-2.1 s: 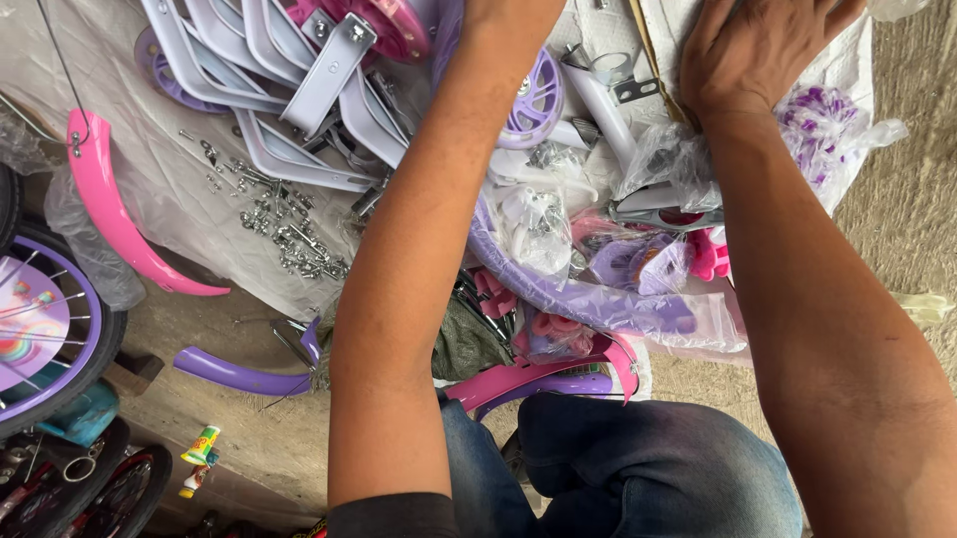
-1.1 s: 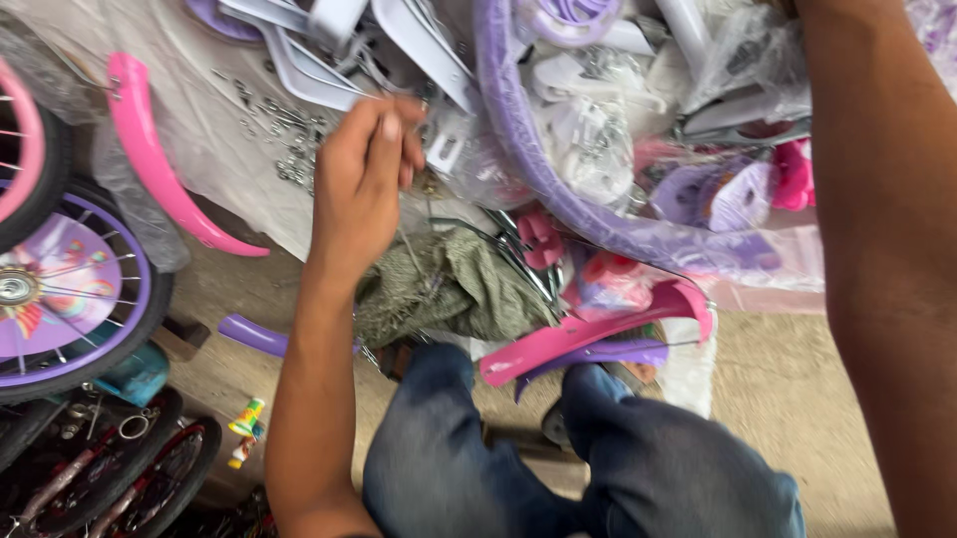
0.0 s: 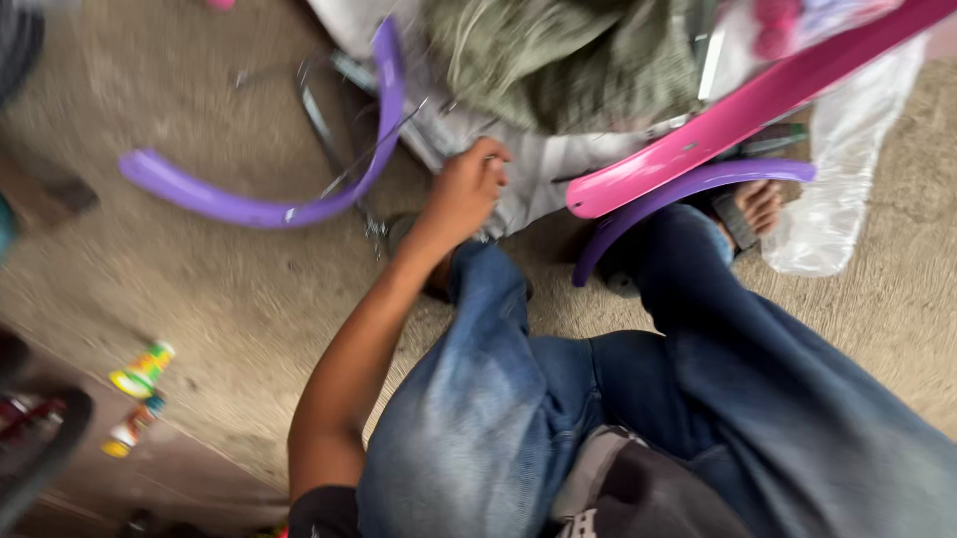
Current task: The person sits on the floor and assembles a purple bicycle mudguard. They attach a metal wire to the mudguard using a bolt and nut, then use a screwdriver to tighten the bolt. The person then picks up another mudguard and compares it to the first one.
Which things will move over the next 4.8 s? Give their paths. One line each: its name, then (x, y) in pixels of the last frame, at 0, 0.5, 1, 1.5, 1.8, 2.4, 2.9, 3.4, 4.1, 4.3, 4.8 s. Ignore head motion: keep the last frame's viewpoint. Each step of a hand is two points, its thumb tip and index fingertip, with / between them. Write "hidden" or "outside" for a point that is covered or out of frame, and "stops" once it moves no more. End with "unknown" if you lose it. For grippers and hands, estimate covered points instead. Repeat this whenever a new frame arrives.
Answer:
purple plastic mudguard: (292, 215) (292, 215) (292, 215) (292, 215) (292, 215) (292, 215) (286, 211) (259, 176) outside outside outside
U-shaped metal wire stay: (374, 149) (374, 149) (374, 149) (374, 149) (374, 149) (374, 149) (322, 184) (326, 175) outside outside outside
bunch of thin metal wire stays: (456, 138) (430, 147) (420, 156) stops
crumpled green woven sack: (561, 60) (544, 82) (546, 70) stops
small two-hole metal clip: hidden (452, 98) (452, 98) (452, 98) (452, 98) (452, 98) (452, 98) (456, 103) (536, 205) (572, 250) (720, 437)
left hand: (500, 162)/(505, 159) (491, 185)/(490, 181) (516, 147)/(519, 145) (524, 128)/(532, 127) (518, 133)/(532, 130) unknown
right hand: (750, 135)/(741, 112) (615, 96)/(548, 95) unknown

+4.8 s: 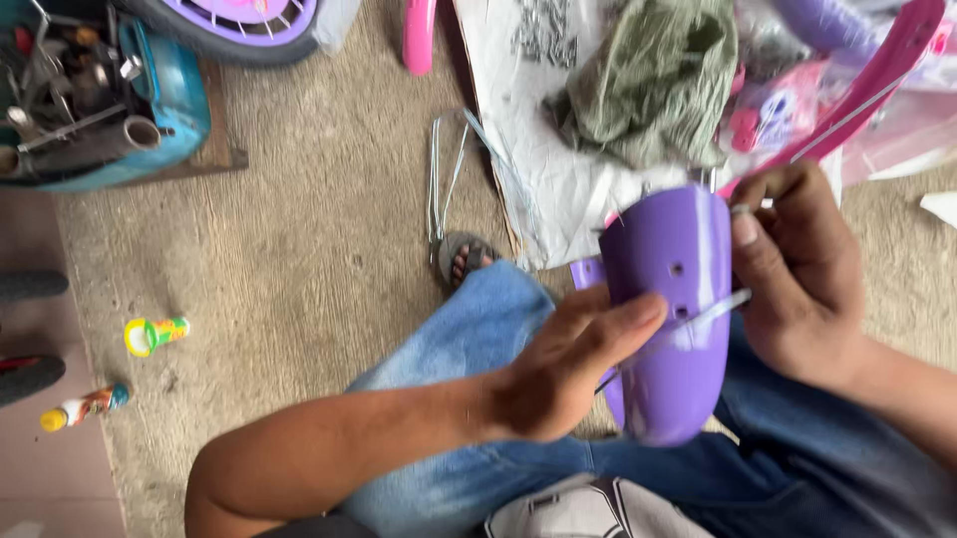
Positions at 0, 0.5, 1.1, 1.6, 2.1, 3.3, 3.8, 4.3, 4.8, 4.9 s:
purple plastic mudguard: (673, 306) (664, 304) (663, 301) (672, 293) (668, 291) (636, 307) (622, 315) (641, 329) (612, 308) (615, 308)
U-shaped metal wire stay: (710, 314) (680, 306) (707, 344) (715, 304) (690, 356) (660, 340) (654, 326) (695, 365) (661, 295) (665, 298)
small two-hole metal clip: (742, 209) (722, 209) (725, 203) (715, 258) (705, 318) (680, 314) (680, 303) (701, 306) hidden hidden
left hand: (647, 307)/(683, 331) (637, 299)/(678, 250) (692, 385)/(679, 318) (687, 335)/(697, 290) (667, 302)/(695, 257) (637, 272)/(652, 234) (643, 270)/(679, 262) (670, 295)/(697, 286) (621, 234)/(649, 189) (622, 232)/(652, 182)
right hand: (738, 225)/(741, 219) (722, 218)/(726, 219) (734, 209)/(740, 209) (788, 203)/(790, 202) (720, 300)/(733, 287) (688, 315)/(701, 292) (686, 287)/(695, 261) (706, 291)/(710, 282) (730, 181)/(720, 195) (712, 183)/(704, 201)

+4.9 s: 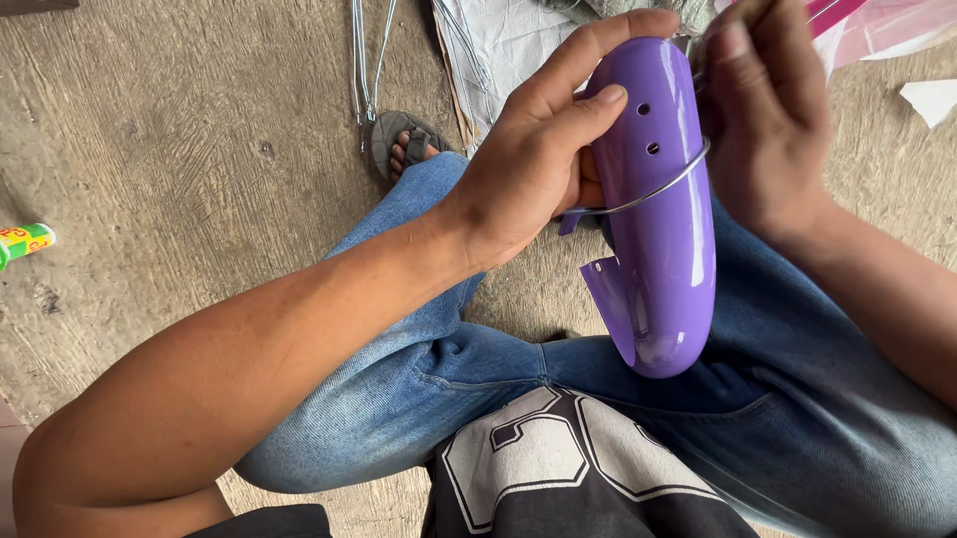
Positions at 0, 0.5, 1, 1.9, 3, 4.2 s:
purple plastic mudguard: (658, 206) (669, 195) (659, 206) (657, 211) (650, 226) (357, 57)
U-shaped metal wire stay: (661, 190) (670, 167) (678, 154) (689, 170) (679, 184) (255, 107)
left hand: (615, 98)/(661, 24) (641, 120)/(682, 35) (642, 201)/(700, 62) (651, 193)/(703, 66) (658, 203)/(719, 71) (198, 74)/(136, 42)
right hand: (737, 29)/(719, 58) (738, 21)/(729, 51) (723, 52)/(724, 75) (770, 95)/(769, 93) (715, 158)/(744, 122) (553, 79)/(530, 69)

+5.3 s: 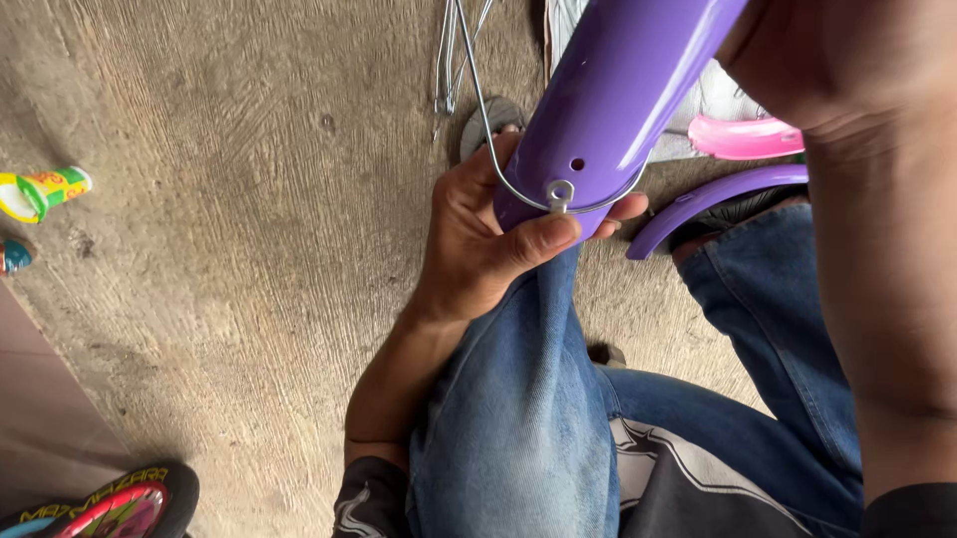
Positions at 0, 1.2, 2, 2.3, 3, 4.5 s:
purple plastic mudguard: (621, 90) (592, 66) (637, 75) (620, 69) (621, 67) (594, 56)
U-shaped metal wire stay: (535, 203) (542, 174) (596, 130) (574, 116) (554, 117) (549, 84)
small two-hole metal clip: (559, 197) (577, 166) (613, 180) (590, 160) (577, 148) (570, 126)
short silver bolt: hidden hidden (610, 173) (621, 142) (608, 143) hidden
left hand: (572, 226)/(580, 180) (585, 186)/(574, 140) (623, 208)/(616, 149) (608, 191)/(599, 142) (593, 185)/(583, 159) (539, 144)/(572, 108)
right hand: outside (717, 121)/(754, 92) (613, 222)/(631, 189) (626, 178)/(650, 166) (621, 184)/(629, 179) (629, 148)/(599, 100)

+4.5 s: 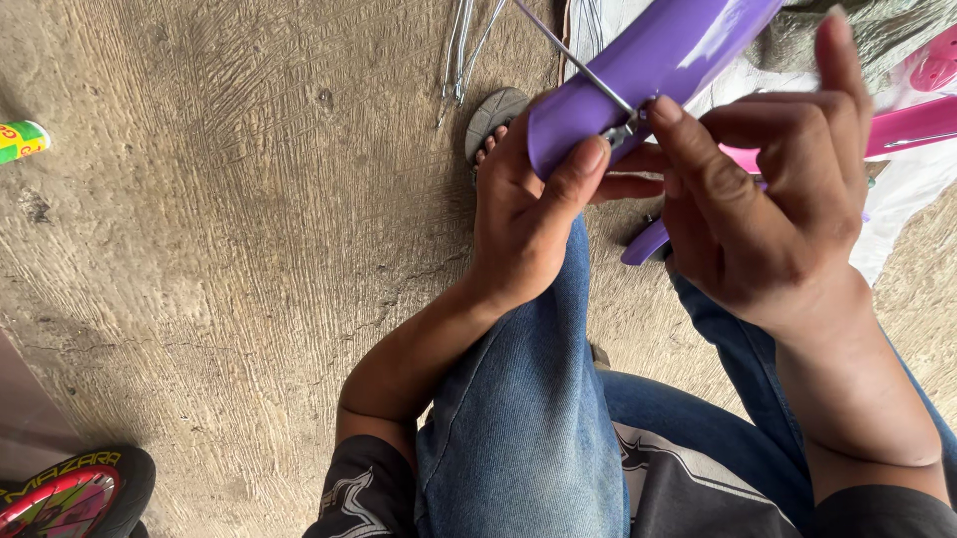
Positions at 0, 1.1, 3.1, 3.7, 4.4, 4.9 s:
purple plastic mudguard: (655, 63) (513, 39) (520, 86) (539, 81) (569, 76) (575, 70)
U-shaped metal wire stay: (603, 87) (466, 59) (464, 103) (472, 114) (513, 88) (520, 78)
small two-hole metal clip: (619, 133) (503, 77) (512, 107) (518, 117) (570, 101) (581, 110)
left hand: (587, 149)/(620, 114) (460, 112)/(484, 94) (501, 123)/(506, 113) (501, 130)/(508, 115) (545, 125)/(544, 100) (538, 109)/(560, 111)
right hand: (672, 161)/(654, 109) (561, 152)/(527, 76) unknown

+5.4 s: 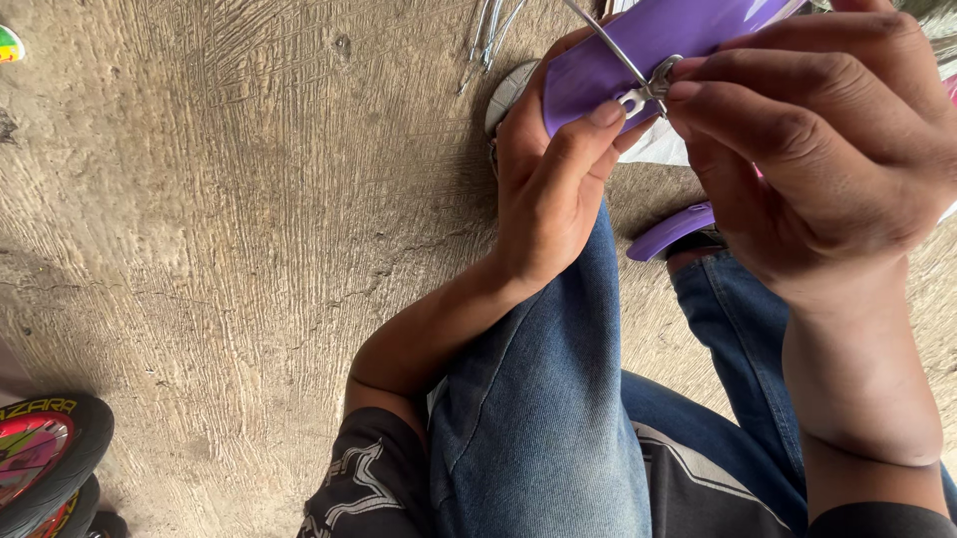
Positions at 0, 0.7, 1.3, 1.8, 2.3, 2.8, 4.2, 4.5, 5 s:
purple plastic mudguard: (658, 37) (690, 35) (706, 32) (704, 40) (712, 38) (709, 40) (729, 88) (739, 134) (707, 111)
U-shaped metal wire stay: (621, 55) (656, 56) (662, 50) (667, 55) (673, 54) (667, 54) (680, 74) (708, 134) (779, 130)
small two-hole metal clip: (644, 93) (673, 92) (689, 93) (693, 95) (703, 95) (696, 102) (672, 134) (681, 174) (694, 163)
short silver bolt: (667, 75) (698, 71) (712, 70) (713, 74) (725, 70) (717, 78) (697, 128) hidden hidden
short silver bolt: hidden hidden (673, 112) (671, 121) (681, 114) (676, 125) (646, 138) (662, 177) (683, 159)
left hand: (603, 112)/(617, 68) (617, 95)/(637, 54) (623, 95)/(648, 66) (625, 101)/(653, 60) (633, 100)/(656, 69) (629, 108)/(659, 73) (681, 150)/(680, 129) (702, 189)/(693, 138) (706, 199)/(692, 120)
right hand: (702, 125)/(686, 99) (700, 114)/(706, 104) (679, 142)/(688, 124) (668, 168)/(682, 153) (677, 152)/(698, 128) (662, 164)/(677, 149) (813, 181)/(818, 125) (698, 175)/(743, 112) (703, 183)/(741, 157)

